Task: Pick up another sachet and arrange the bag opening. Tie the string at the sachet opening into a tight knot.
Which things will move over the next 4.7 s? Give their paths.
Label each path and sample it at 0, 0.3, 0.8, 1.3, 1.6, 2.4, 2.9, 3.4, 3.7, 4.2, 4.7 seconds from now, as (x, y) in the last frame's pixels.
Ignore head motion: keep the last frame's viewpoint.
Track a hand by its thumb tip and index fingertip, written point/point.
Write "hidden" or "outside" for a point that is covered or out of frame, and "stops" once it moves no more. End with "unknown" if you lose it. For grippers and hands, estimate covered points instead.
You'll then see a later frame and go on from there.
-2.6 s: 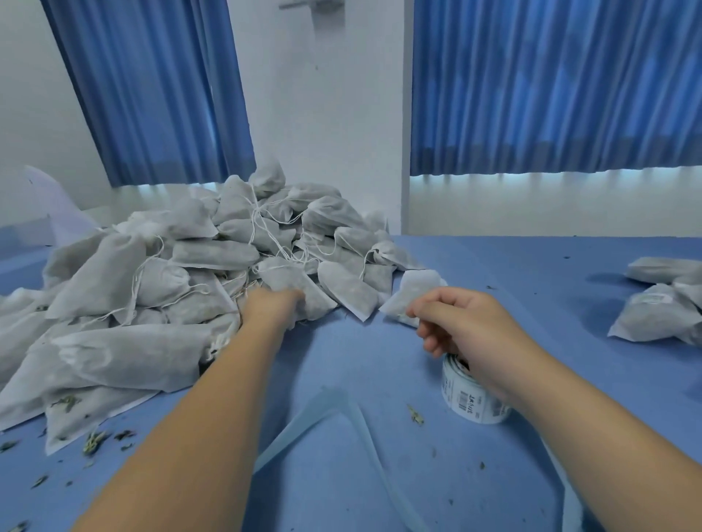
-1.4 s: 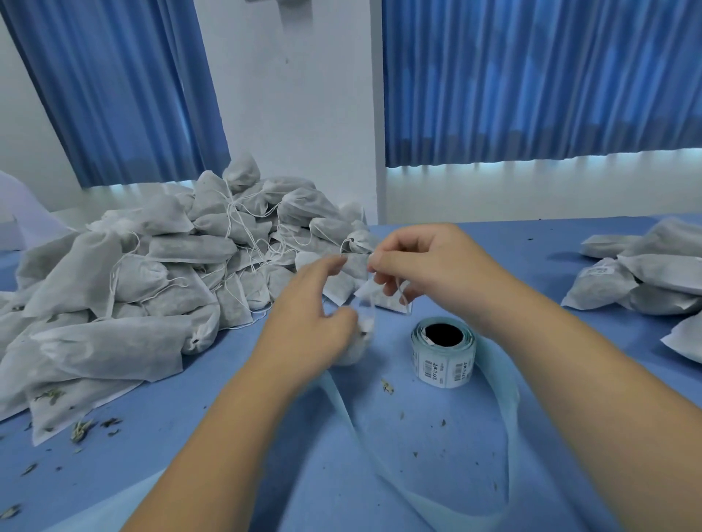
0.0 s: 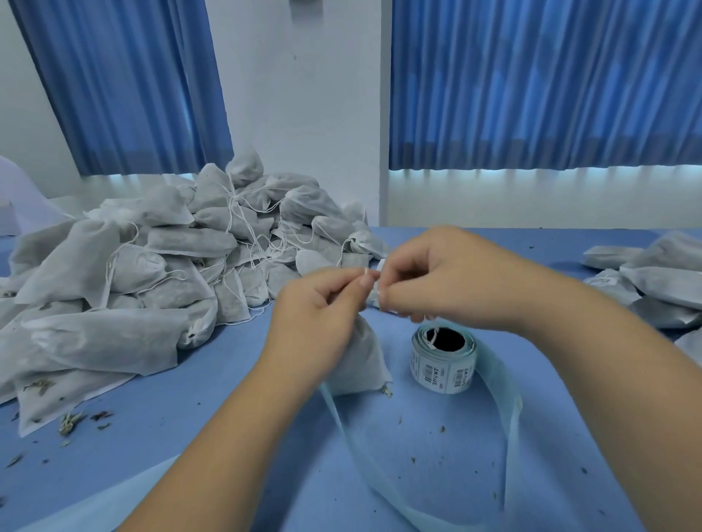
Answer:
white drawstring herb sachet: (358, 360) (374, 370) (393, 381) (382, 381) (379, 383) (364, 372) (348, 384) (349, 394) (358, 402) (352, 383) (351, 386)
left hand: (369, 274)/(387, 275) (412, 287)/(417, 316) (357, 261)/(362, 286) (375, 276)/(374, 299) (375, 278)/(383, 305) (379, 269)/(375, 289) (379, 274)/(377, 293) (373, 270)/(383, 298) (378, 278)/(384, 301) (375, 265)/(379, 284) (375, 265)/(383, 288)
right hand: (379, 298)/(383, 311) (394, 262)/(394, 275) (370, 258)/(380, 277) (385, 282)/(379, 289) (376, 298)/(388, 299) (378, 284)/(387, 265) (376, 283)/(375, 295) (380, 288)/(380, 302) (384, 287)/(382, 303) (380, 274)/(378, 289) (370, 279)/(383, 291)

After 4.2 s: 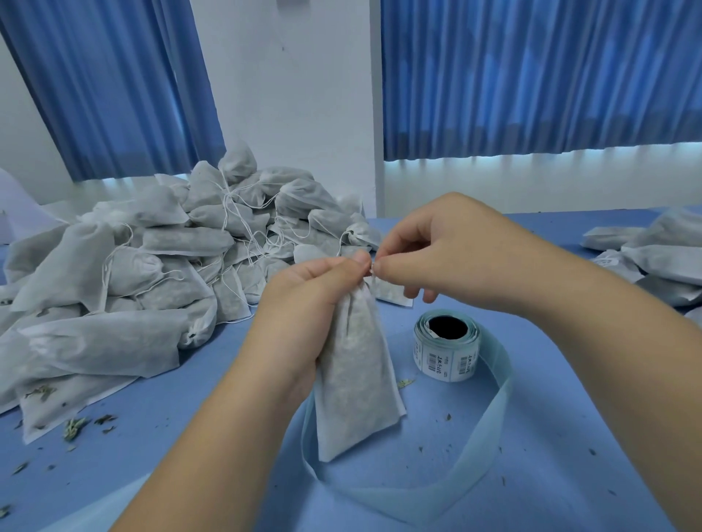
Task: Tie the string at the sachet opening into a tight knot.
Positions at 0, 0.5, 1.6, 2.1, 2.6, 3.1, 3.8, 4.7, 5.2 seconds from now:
white drawstring herb sachet: (355, 375) (354, 378) (361, 377) (370, 379) (368, 377) (353, 373) (343, 363) (354, 331) (358, 319)
left hand: (374, 254)/(379, 274) (374, 255)/(383, 278) (368, 253)/(382, 278) (370, 253)/(383, 281) (370, 249)/(389, 281) (379, 257)/(381, 283) (368, 253)/(370, 279) (360, 271)/(357, 289) (375, 312)/(353, 330)
right hand: (379, 264)/(377, 279) (369, 270)/(382, 281) (380, 279)/(384, 285) (375, 273)/(380, 280) (375, 260)/(379, 271) (385, 269)/(394, 284) (411, 225)/(425, 227) (426, 262)/(433, 262) (437, 214)/(441, 223)

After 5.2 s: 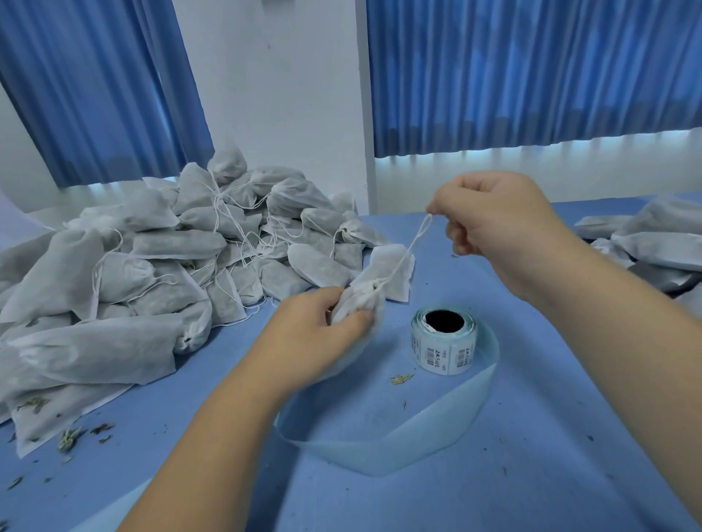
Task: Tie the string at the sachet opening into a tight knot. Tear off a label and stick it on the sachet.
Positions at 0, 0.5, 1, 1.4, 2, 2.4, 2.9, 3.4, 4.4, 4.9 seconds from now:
white drawstring herb sachet: (355, 316) (334, 321) (334, 307) (353, 315) (425, 278) (484, 321) (461, 341) (421, 330) (340, 395) (337, 403)
roll of barcode labels with blue backing strip: (444, 340) (444, 340) (444, 340) (444, 340) (444, 340) (440, 343) (416, 339) (420, 336) (429, 331) (429, 331)
white barcode label: hidden hidden hidden hidden hidden hidden (390, 372) hidden hidden (417, 400)
left hand: (373, 308)/(351, 328) (335, 274)/(326, 303) (334, 256)/(343, 278) (337, 254)/(363, 263) (391, 245)/(422, 281) (437, 401)/(437, 407) (359, 372)/(363, 367) (413, 285)/(422, 287) (357, 345)/(367, 360) (363, 350)/(368, 370)
right hand: (431, 208)/(435, 217) (377, 217)/(375, 248) (350, 263)/(349, 259) (335, 297)/(382, 295) (400, 252)/(403, 261) (468, 291)/(442, 295) (438, 305)/(435, 311) (404, 301)/(400, 300) (399, 385)/(407, 392) (424, 393)/(404, 372)

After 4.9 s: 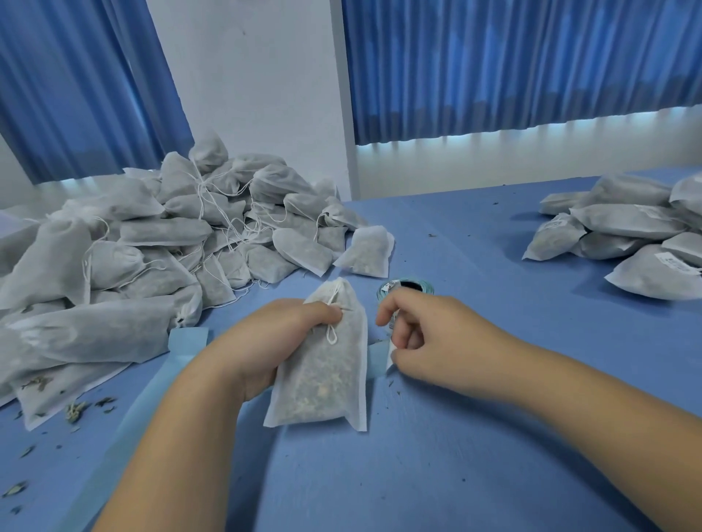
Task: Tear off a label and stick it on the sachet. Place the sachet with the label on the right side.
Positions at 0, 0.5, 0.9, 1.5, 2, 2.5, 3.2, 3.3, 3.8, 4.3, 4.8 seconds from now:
white drawstring herb sachet: (321, 362) (318, 363) (326, 341) (388, 384) (377, 370) (375, 348) (398, 335) (414, 324) (534, 263) outside outside
white barcode label: (392, 355) (417, 362) (408, 326) (393, 269) (376, 297) (379, 301) (400, 299) (407, 280) (557, 234) hidden hidden
left hand: (344, 315)/(348, 332) (336, 320)/(342, 335) (337, 292)/(342, 304) (401, 359)/(416, 341) (387, 338)/(413, 331) (386, 290)/(409, 298) (403, 265)/(402, 290) (413, 276)/(411, 282) (556, 242)/(539, 247) (625, 211)/(632, 207) (410, 208)/(418, 204)
right hand: (398, 350)/(379, 332) (436, 362)/(419, 343) (430, 332)/(405, 319) (399, 289)/(394, 283) (408, 287)/(388, 287) (421, 302)/(372, 301) (394, 282)/(385, 294) (408, 258)/(392, 283) (547, 283)/(531, 283) outside (455, 205)/(452, 208)

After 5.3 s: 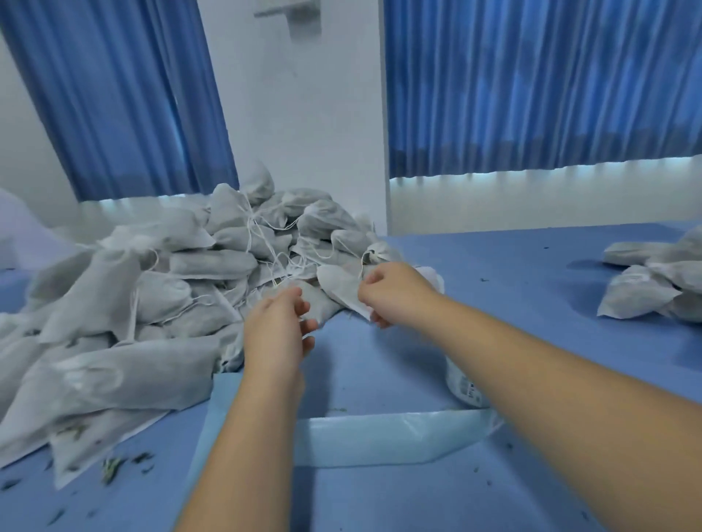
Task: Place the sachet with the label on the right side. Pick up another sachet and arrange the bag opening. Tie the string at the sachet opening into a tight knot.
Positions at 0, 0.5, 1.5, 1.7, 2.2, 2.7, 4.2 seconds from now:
white drawstring herb sachet: (343, 287) (329, 292) (397, 414) (396, 445) (408, 484) (423, 471) (460, 516)
left hand: (299, 291)/(304, 291) (290, 298)/(295, 294) (431, 331)/(466, 311) (447, 356)/(481, 367) (500, 382)/(513, 404) (485, 335)/(496, 371) (533, 378)/(532, 403)
right hand: (367, 295)/(358, 297) (343, 314)/(347, 303) (432, 319)/(416, 229) (453, 346)/(427, 324) (500, 347)/(505, 362) (502, 357)/(497, 381) (536, 387)/(528, 392)

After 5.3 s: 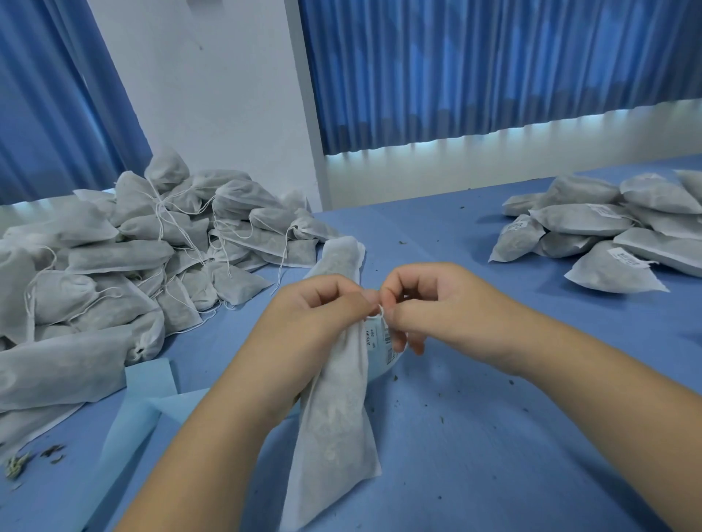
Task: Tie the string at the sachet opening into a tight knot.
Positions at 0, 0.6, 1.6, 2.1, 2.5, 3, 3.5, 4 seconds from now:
white drawstring herb sachet: (332, 428) (335, 423) (325, 432) (334, 431) (345, 428) (325, 424) (304, 408) (306, 411)
left hand: (382, 297)/(377, 318) (371, 289)/(371, 318) (367, 294)/(370, 332) (362, 289)/(364, 323) (367, 287)/(372, 317) (377, 291)/(380, 320) (368, 293)/(370, 311) (389, 304)/(390, 290)
right hand: (388, 320)/(385, 323) (379, 300)/(363, 299) (372, 312)/(373, 328) (372, 310)/(364, 312) (366, 307)/(370, 314) (377, 305)/(383, 320) (392, 278)/(404, 284) (392, 314)/(395, 323)

